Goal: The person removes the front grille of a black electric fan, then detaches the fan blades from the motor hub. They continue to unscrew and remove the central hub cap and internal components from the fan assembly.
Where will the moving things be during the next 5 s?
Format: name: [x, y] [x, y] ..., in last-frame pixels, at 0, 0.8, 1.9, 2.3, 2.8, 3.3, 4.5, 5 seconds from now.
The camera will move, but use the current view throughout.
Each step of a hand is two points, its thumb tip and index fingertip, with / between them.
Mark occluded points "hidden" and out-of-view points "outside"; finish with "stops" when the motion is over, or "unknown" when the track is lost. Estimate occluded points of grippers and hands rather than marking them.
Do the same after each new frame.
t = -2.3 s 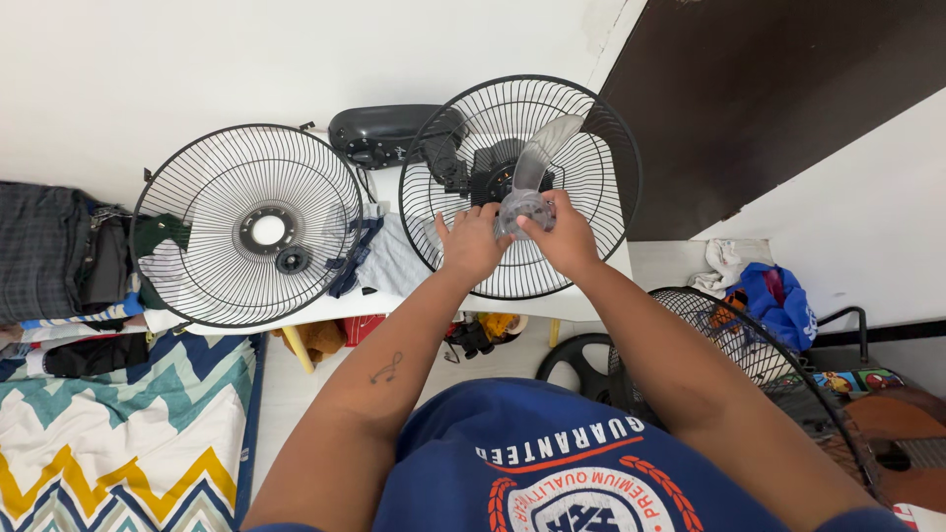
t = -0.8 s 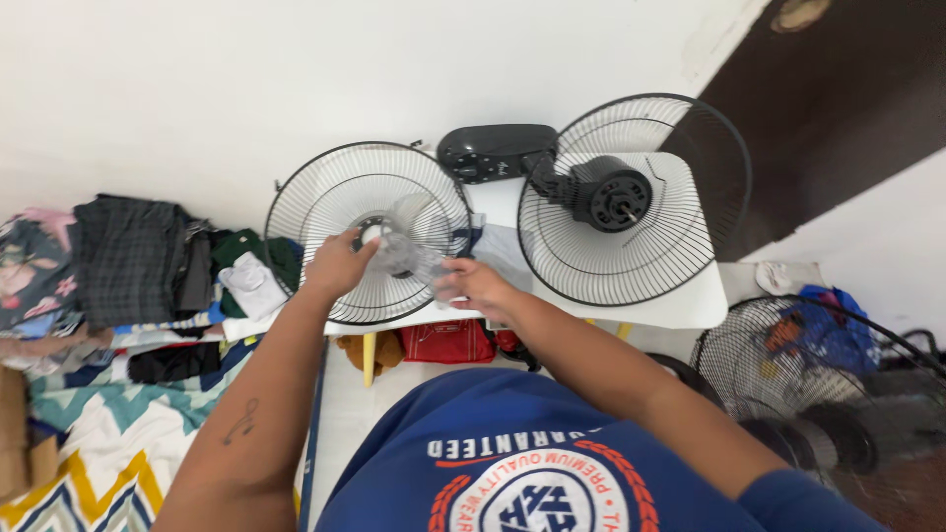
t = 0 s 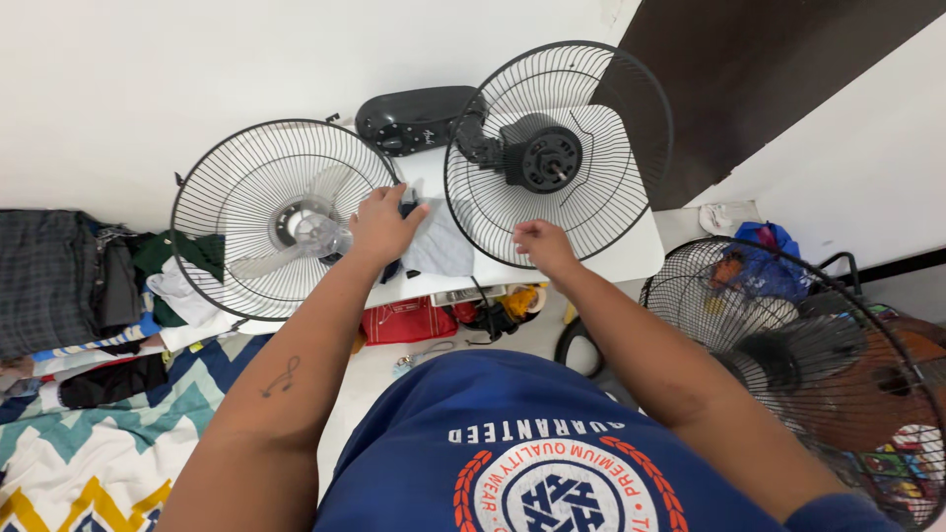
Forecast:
black fan body with rear grille: [545, 158] [545, 158] [545, 158] [532, 155] [533, 149] [535, 147] [539, 142] [526, 145]
left hand: [426, 209]/[401, 186] [451, 215]/[405, 187] [451, 213]/[415, 171] [520, 206]/[512, 159] [520, 189]/[515, 156] [524, 194]/[511, 161] [524, 182]/[511, 150] [421, 187]/[414, 191]
right hand: [515, 235]/[515, 233] [548, 216]/[567, 195] [557, 201]/[565, 176] [610, 133]/[634, 102] [629, 106]/[629, 114] [630, 98]/[626, 117] [638, 97]/[626, 115] [630, 92]/[620, 119]

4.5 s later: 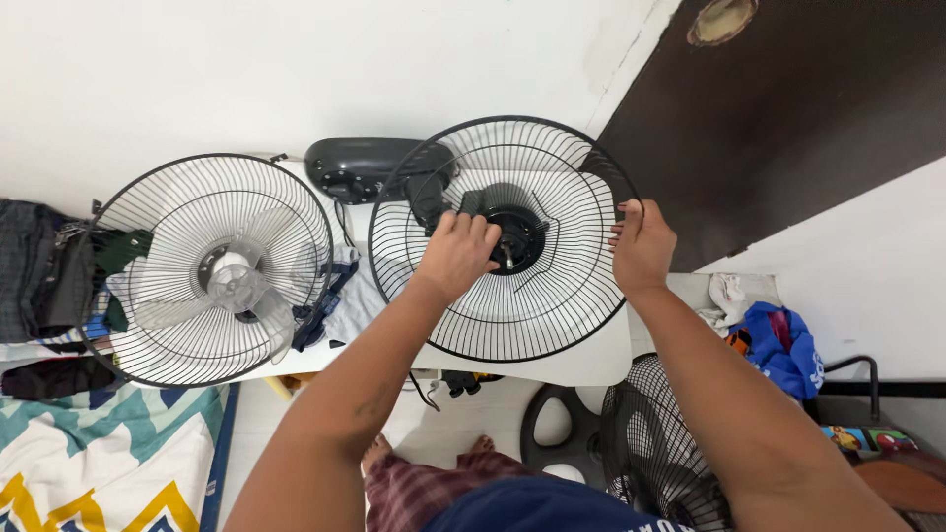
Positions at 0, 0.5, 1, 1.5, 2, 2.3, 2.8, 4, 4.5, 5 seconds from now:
black fan body with rear grille: [510, 238] [496, 241] [488, 255] [480, 257] [483, 250] [482, 246] [482, 244] [483, 247] [483, 243] [485, 237]
left hand: [496, 266]/[485, 232] [379, 261]/[376, 258] [362, 242]/[368, 239] [354, 237]/[363, 235] [357, 242]/[367, 241] [357, 245]/[367, 243] [356, 247]/[364, 246] [397, 344]/[380, 268] [394, 340]/[382, 263] [400, 324]/[385, 254]
right hand: [631, 199]/[617, 212] [623, 191]/[610, 214] [630, 222]/[612, 246] [508, 268]/[546, 250] [463, 274]/[507, 244] [463, 274]/[508, 245] [463, 271]/[507, 248] [472, 266]/[511, 253] [474, 266]/[515, 245] [470, 252]/[506, 232]

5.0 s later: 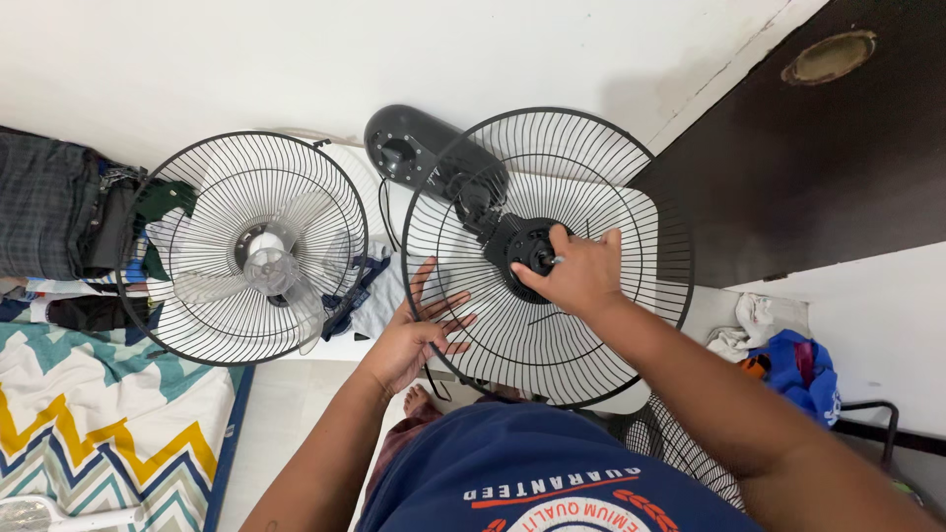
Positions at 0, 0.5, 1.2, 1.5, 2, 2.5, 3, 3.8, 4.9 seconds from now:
black fan body with rear grille: [538, 259] [538, 261] [537, 261] [538, 259] [516, 255] stops
left hand: [442, 340]/[431, 260] [442, 343]/[431, 261] [436, 347]/[434, 264] [438, 343]/[434, 260] [436, 292]/[391, 229] [513, 279]/[517, 233] [517, 276]/[510, 232] [512, 278]/[507, 238] [517, 272]/[507, 236]
right hand: [518, 269]/[558, 253] [523, 272]/[552, 253] [525, 275]/[545, 250] [524, 281]/[547, 248] [638, 180]/[658, 166] [644, 188]/[639, 210] [645, 181]/[641, 217] [641, 181]/[637, 213] [533, 263]/[544, 210]

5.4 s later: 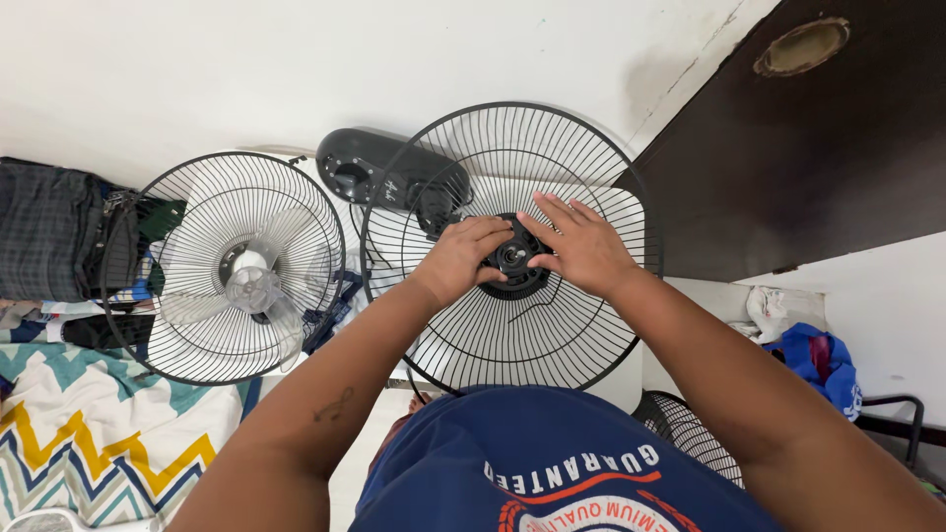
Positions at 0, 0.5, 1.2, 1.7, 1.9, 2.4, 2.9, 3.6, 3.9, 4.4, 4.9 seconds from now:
left hand: [499, 283]/[510, 234] [501, 281]/[504, 235] [501, 278]/[507, 234] [411, 217]/[349, 173] [396, 219]/[365, 204] [400, 223]/[372, 204] [408, 229]/[383, 214] [409, 235]/[380, 211] [408, 238]/[375, 213] [397, 232]/[376, 211] [509, 310]/[512, 234]
right hand: [531, 268]/[523, 212] [530, 266]/[522, 220] [510, 278]/[544, 238] [492, 274]/[539, 252] [496, 266]/[535, 250] [504, 272]/[542, 253] [506, 277]/[541, 253] [507, 282]/[544, 252] [531, 279]/[549, 243] [635, 178]/[649, 171] [635, 175]/[625, 190]

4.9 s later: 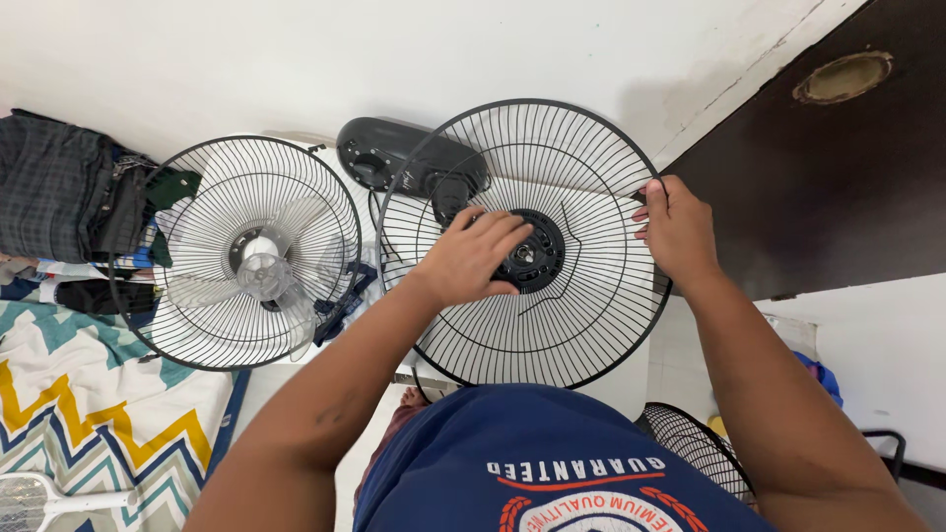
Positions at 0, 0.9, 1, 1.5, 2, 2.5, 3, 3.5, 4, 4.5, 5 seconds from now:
left hand: [515, 299]/[527, 225] [520, 279]/[520, 246] [522, 278]/[522, 246] [527, 280]/[521, 232] [459, 215]/[460, 178] [391, 176]/[355, 154] [388, 186]/[391, 191] [392, 186]/[399, 198] [400, 189]/[401, 190] [407, 194]/[398, 180] [406, 187]/[397, 174]
right hand: [652, 181]/[639, 196] [646, 181]/[634, 205] [645, 182]/[635, 203] [555, 249]/[578, 210] [544, 270]/[566, 218] [540, 273]/[558, 218] [516, 278]/[544, 236] [500, 275]/[541, 237] [496, 263]/[515, 226] [504, 265]/[525, 241] [505, 262]/[525, 240]

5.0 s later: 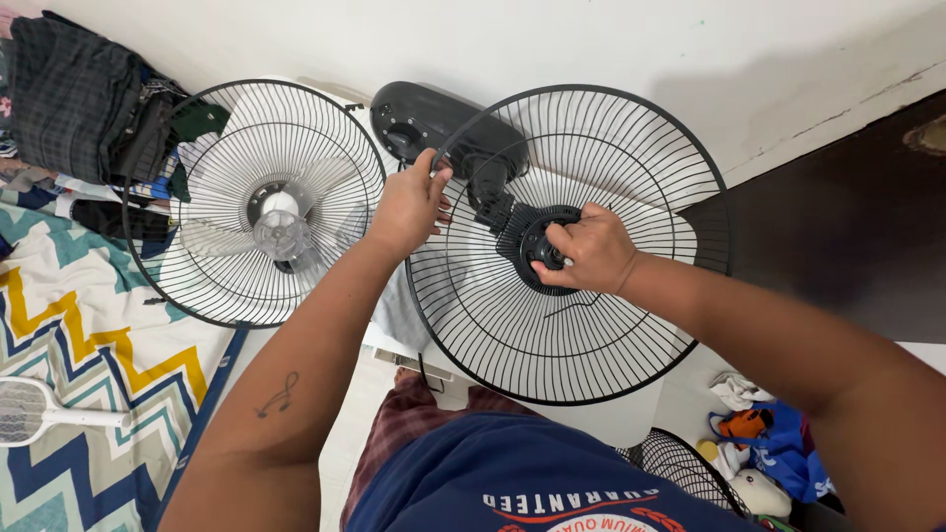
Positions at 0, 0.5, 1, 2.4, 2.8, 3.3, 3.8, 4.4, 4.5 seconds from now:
black fan body with rear grille: [553, 250] [552, 256] [558, 264] [565, 275] [560, 274] [563, 274] [567, 269] [562, 264] [563, 261]
left hand: [451, 172]/[441, 155] [449, 175]/[443, 170] [453, 188]/[440, 152] [520, 300]/[497, 248] [584, 307]/[551, 267] [578, 305]/[555, 270] [582, 302]/[552, 264] [573, 284]/[541, 268] [575, 282]/[541, 268]
right hand: [538, 266]/[564, 246] [572, 272]/[593, 219] [676, 166]/[669, 172] [560, 220]/[551, 208] [547, 229]/[546, 218] [548, 226]/[545, 215] [549, 222]/[545, 216] stops

